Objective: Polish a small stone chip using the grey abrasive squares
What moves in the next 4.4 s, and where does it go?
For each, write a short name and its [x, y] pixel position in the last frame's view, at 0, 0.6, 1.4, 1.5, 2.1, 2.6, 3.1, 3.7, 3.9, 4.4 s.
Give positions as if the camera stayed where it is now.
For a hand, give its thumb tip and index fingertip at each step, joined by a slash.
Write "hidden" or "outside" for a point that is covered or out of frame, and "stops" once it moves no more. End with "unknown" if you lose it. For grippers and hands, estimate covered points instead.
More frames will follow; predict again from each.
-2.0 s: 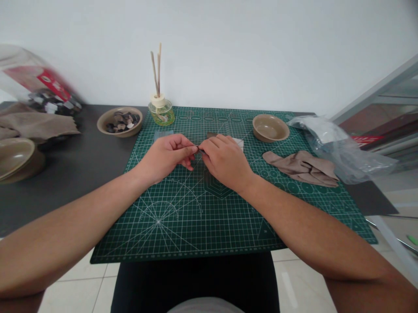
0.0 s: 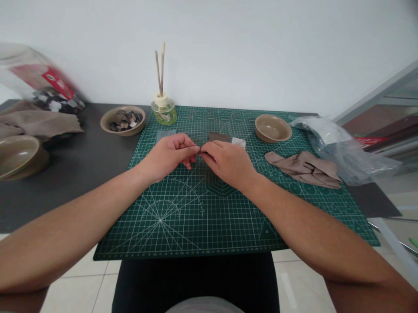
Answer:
small stone chip: [199, 150] [200, 150] [197, 151] [197, 151] [196, 154] [196, 153] [191, 144] [193, 147] [195, 153] [198, 155]
grey abrasive square: [204, 154] [206, 154] [211, 148] [211, 148] [211, 151] [211, 151] [212, 150] [198, 166] stops
left hand: [200, 150]/[194, 153] [200, 150]/[195, 153] [202, 159]/[193, 151] [202, 160]/[194, 150] [203, 164]/[201, 155] [203, 163]/[198, 155] [200, 151]/[194, 144] [198, 153]/[194, 147] [195, 159]/[195, 154] [197, 162]/[198, 156]
right hand: [201, 153]/[202, 155] [203, 152]/[204, 156] [199, 151]/[201, 148] [199, 152]/[200, 149] [197, 156]/[198, 155] [198, 155]/[197, 153] [210, 147]/[211, 140] [199, 165]/[196, 152] [197, 162]/[196, 149] [200, 162]/[199, 154]

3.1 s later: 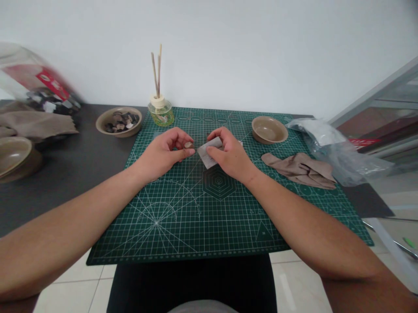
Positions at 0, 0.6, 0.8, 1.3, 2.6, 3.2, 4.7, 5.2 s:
small stone chip: [188, 145] [191, 149] [193, 154] [196, 156] [194, 159] stops
grey abrasive square: [209, 152] [195, 168] [190, 161] stops
left hand: [197, 153]/[191, 145] [196, 154]/[191, 149] [193, 161]/[192, 155] [195, 163]/[195, 157] [189, 158]/[191, 161] [195, 168]/[195, 161] [196, 169]/[194, 161] [196, 169]/[192, 160]
right hand: [207, 149]/[209, 141] [197, 166]/[193, 154] [195, 164]/[194, 151] [197, 163]/[197, 155] [196, 169]/[195, 165] [198, 165]/[198, 161] [196, 166]/[195, 163] [194, 163]/[193, 160]

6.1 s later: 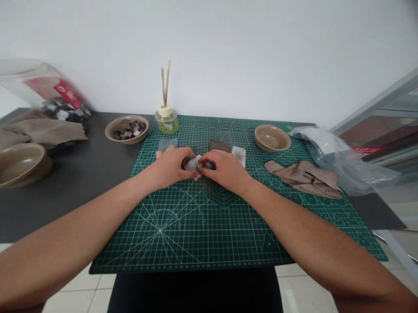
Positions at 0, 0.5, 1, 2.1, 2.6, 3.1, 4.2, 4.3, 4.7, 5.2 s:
left hand: [199, 175]/[192, 164] [198, 172]/[200, 160] [197, 173]/[193, 166] stops

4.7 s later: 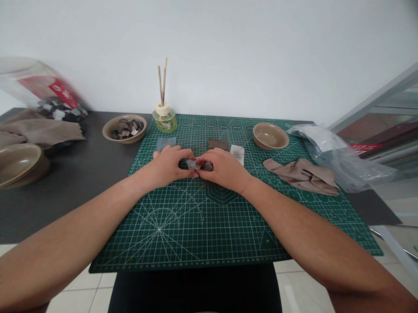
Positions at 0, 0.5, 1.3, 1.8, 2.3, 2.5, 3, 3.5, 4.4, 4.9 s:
small stone chip: [196, 169] [198, 166] [198, 165] [195, 165] [192, 159] [192, 154] [188, 148] [190, 146] [191, 144] [190, 149]
grey abrasive square: [193, 166] [193, 166] [193, 166] [203, 165] [202, 165] [203, 157] [197, 159] [197, 154] stops
left hand: [195, 173]/[192, 164] [198, 173]/[193, 163] [197, 173]/[194, 166] [197, 170]/[195, 167] [193, 164]/[192, 160] [194, 160]/[191, 156] [193, 157]/[185, 148] [197, 156]/[185, 146] [196, 149]/[188, 144] [193, 155]/[191, 153]
right hand: [197, 173]/[196, 168] [199, 166]/[198, 163] [198, 170]/[197, 162] [200, 172]/[198, 157] [203, 163]/[199, 160] [203, 156]/[199, 154] [198, 163]/[182, 150] [205, 157]/[186, 145] [205, 156]/[189, 143] [203, 157]/[185, 145]

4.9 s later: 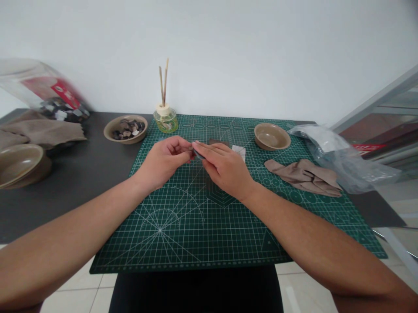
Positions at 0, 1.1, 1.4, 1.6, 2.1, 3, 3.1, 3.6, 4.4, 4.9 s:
left hand: [194, 156]/[192, 153] [200, 155]/[192, 154] [192, 159]/[191, 162] [194, 155]/[192, 158] [194, 159]/[189, 159] [193, 156]/[187, 159] [192, 156]/[187, 159] [195, 155]/[187, 152] [195, 154]/[186, 150] [195, 157]/[188, 155]

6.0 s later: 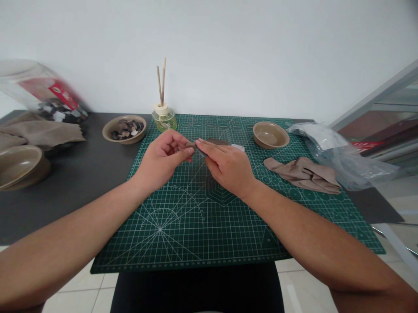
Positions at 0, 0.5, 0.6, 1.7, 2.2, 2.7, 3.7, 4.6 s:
small stone chip: [192, 145] [195, 150] [195, 149] [196, 155] stops
grey abrasive square: [201, 152] [210, 151] [210, 151] [211, 154] stops
left hand: [195, 152]/[188, 146] [200, 157]/[194, 147] [200, 156]/[194, 146] [201, 163]/[194, 156] stops
right hand: [207, 155]/[192, 144] [205, 152]/[196, 148] [203, 153]/[198, 150] [194, 160]/[200, 156] [195, 158]/[200, 155] [195, 158]/[202, 157] [196, 155]/[204, 160] [195, 157]/[203, 161]

